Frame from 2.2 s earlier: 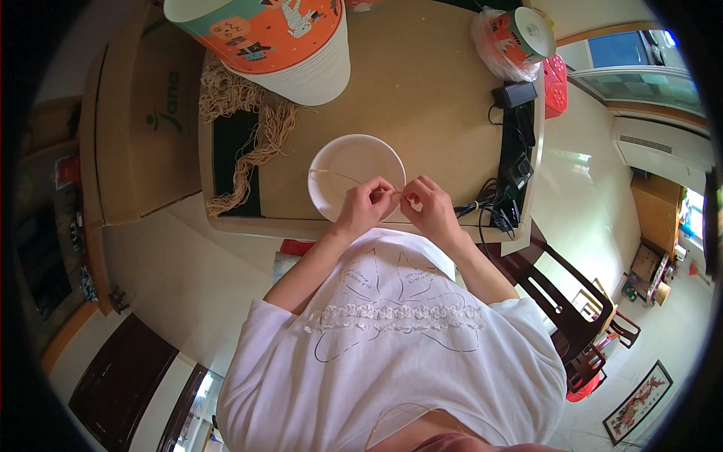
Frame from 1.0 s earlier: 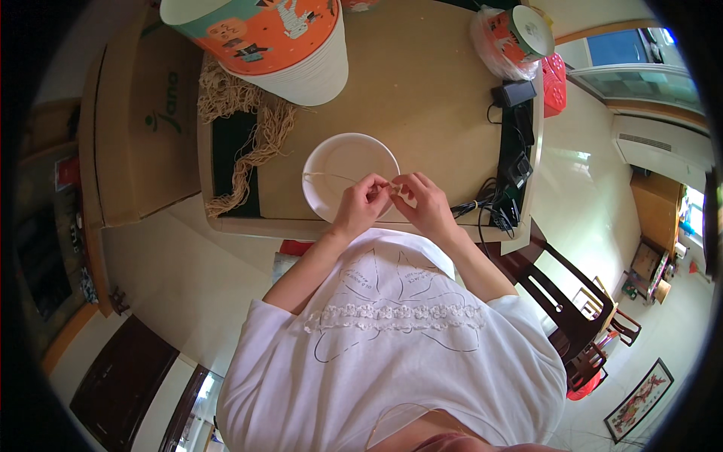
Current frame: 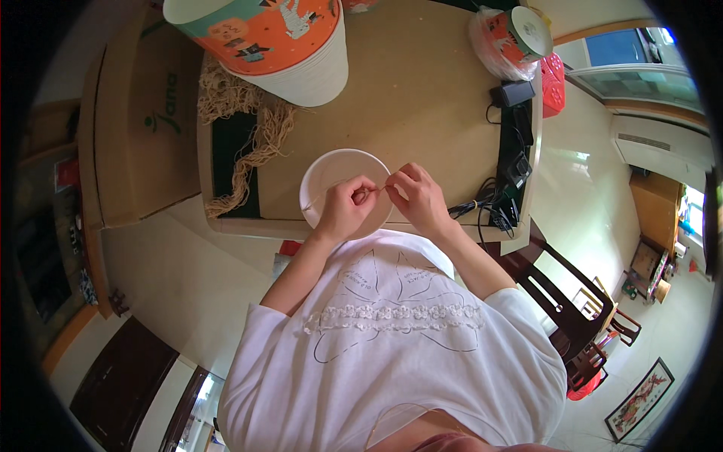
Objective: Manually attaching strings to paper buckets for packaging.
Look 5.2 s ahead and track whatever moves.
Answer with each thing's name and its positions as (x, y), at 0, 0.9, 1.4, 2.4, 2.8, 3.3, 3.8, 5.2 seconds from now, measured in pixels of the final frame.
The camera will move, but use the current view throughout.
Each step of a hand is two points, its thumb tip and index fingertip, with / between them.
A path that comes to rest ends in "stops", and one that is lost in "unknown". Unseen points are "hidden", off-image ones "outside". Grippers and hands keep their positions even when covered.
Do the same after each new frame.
orange and teal paper bucket: (346, 192) (355, 203) (358, 190) (359, 184) stops
beige twine string: (366, 191) (371, 181) (370, 178) (361, 179) stops
left hand: (375, 193)/(372, 193) (365, 182)/(360, 185) (371, 186)/(368, 178) (399, 200)/(397, 197) (390, 197)/(388, 196) (385, 198)/(385, 194) (392, 202)/(390, 196) (393, 205)/(390, 197)
right hand: (391, 190)/(392, 185) (392, 188)/(391, 178) (400, 186)/(405, 174) (414, 192)/(410, 186) (410, 197)/(407, 191) (403, 202)/(406, 198) (406, 206)/(407, 203) (407, 208)/(408, 203)

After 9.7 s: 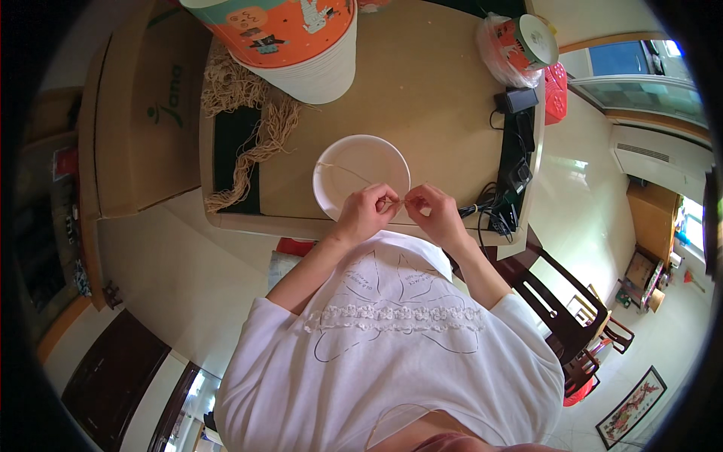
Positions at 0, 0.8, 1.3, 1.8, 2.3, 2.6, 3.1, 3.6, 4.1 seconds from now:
left hand: (396, 207)/(391, 202) (394, 206)/(392, 203) (391, 206)/(389, 204) (392, 196)/(390, 189) (394, 207)/(392, 203) (397, 206)/(397, 204) (396, 204)/(395, 202) (385, 193)/(385, 192) (390, 198)/(391, 194)
right hand: (411, 206)/(413, 201) (408, 207)/(406, 194) (406, 208)/(405, 198) (404, 202)/(406, 197) (408, 219)/(405, 213) (408, 221)/(405, 215) (404, 211)/(405, 201) (400, 209)/(402, 200) (400, 206)/(401, 201)

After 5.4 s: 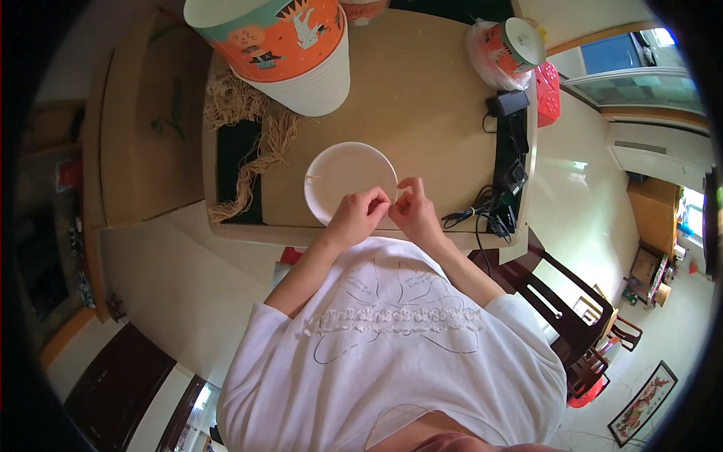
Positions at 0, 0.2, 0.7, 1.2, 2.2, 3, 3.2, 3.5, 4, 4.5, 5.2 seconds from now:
orange and teal paper bucket: (351, 185) (352, 192) (372, 190) (377, 185) (371, 196) (368, 192) (367, 190) (368, 186) (379, 190) (389, 184) (391, 177)
beige twine string: (352, 188) (347, 191) (388, 195) (393, 187) (369, 189) (361, 187) (359, 190) (364, 184) (385, 177) (402, 156) (402, 151)
left hand: (386, 205)/(385, 205) (381, 197)/(377, 198) (379, 199)/(375, 199) (381, 188)/(379, 188) (405, 182)/(404, 187) (398, 186)/(393, 187) (397, 187)/(392, 188) (394, 189)/(388, 188) (360, 170)/(362, 178) (382, 138)/(378, 138) (373, 127)/(374, 137)
right hand: (389, 209)/(401, 188) (393, 204)/(402, 184) (414, 196)/(422, 180) (417, 191)/(419, 184) (412, 198)/(418, 187) (409, 196)/(412, 190) (408, 196)/(411, 191) (409, 191)/(415, 180) (417, 190)/(423, 179) (427, 188)/(434, 180) (431, 185)/(437, 168)

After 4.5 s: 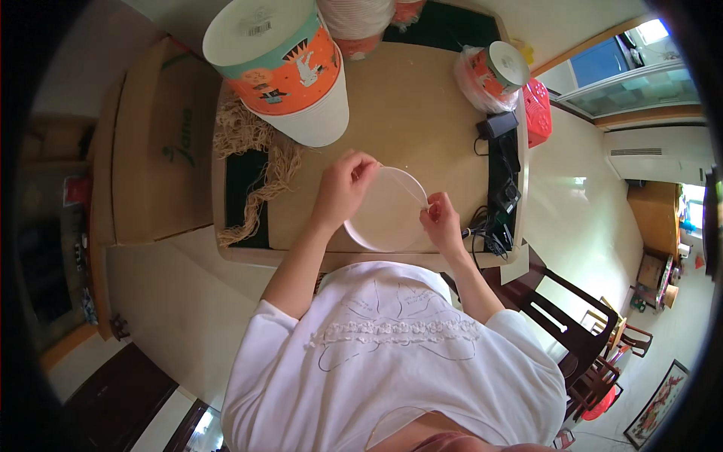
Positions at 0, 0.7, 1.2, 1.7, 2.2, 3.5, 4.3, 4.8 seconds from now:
orange and teal paper bucket: (385, 209) (387, 202) (388, 197) (387, 197) (402, 182) (518, 15) (502, 63) (498, 70)
beige twine string: (396, 182) (396, 177) (386, 187) (401, 169) (419, 148) hidden hidden hidden
left hand: (376, 166)/(373, 166) (367, 156)/(369, 165) (366, 177)/(362, 154) (375, 175)/(379, 158) (387, 136)/(383, 132) (396, 191)/(394, 178) (380, 201)/(377, 189) (378, 204)/(375, 192)
right hand: (422, 212)/(428, 204) (426, 208)/(430, 192) (422, 205)/(429, 193) (419, 198)/(415, 198) (447, 186)/(441, 183) (538, 29)/(541, 24) (521, 64)/(523, 54) (507, 88)/(499, 65)

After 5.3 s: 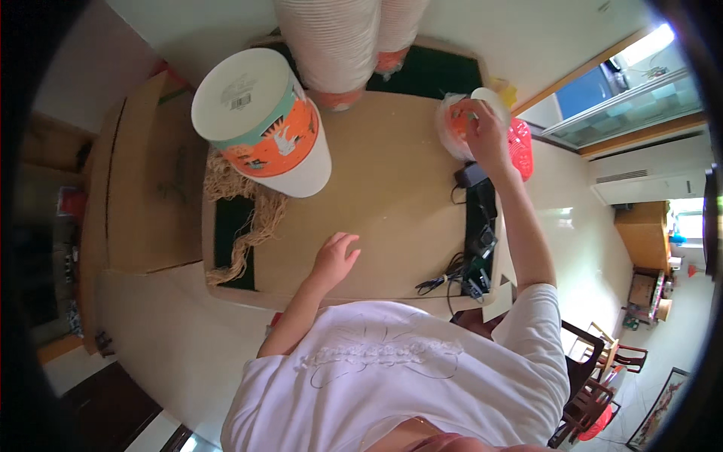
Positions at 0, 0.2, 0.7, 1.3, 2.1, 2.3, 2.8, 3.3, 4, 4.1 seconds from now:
orange and teal paper bucket: (255, 113) (255, 113) (255, 113) (255, 113) (255, 113) (255, 113) (255, 113) (260, 106) (224, 69) (159, 82)
left hand: (358, 252)/(356, 239) (346, 251)/(342, 238) (334, 261)/(330, 248) (337, 260)/(333, 247) (342, 260)/(338, 247) (339, 262)/(335, 250) (329, 244)/(329, 229) (246, 131)/(237, 121) (154, 101)/(142, 90) (61, 166)/(55, 151)
right hand: (474, 127)/(468, 109) (463, 300)/(463, 297) (464, 433)/(453, 441) (463, 430)/(448, 447) (458, 411)/(462, 429) (447, 396)/(446, 422) (508, 445)/(519, 442) (520, 339)/(532, 335) (516, 275)/(505, 280) (505, 263)/(492, 268)

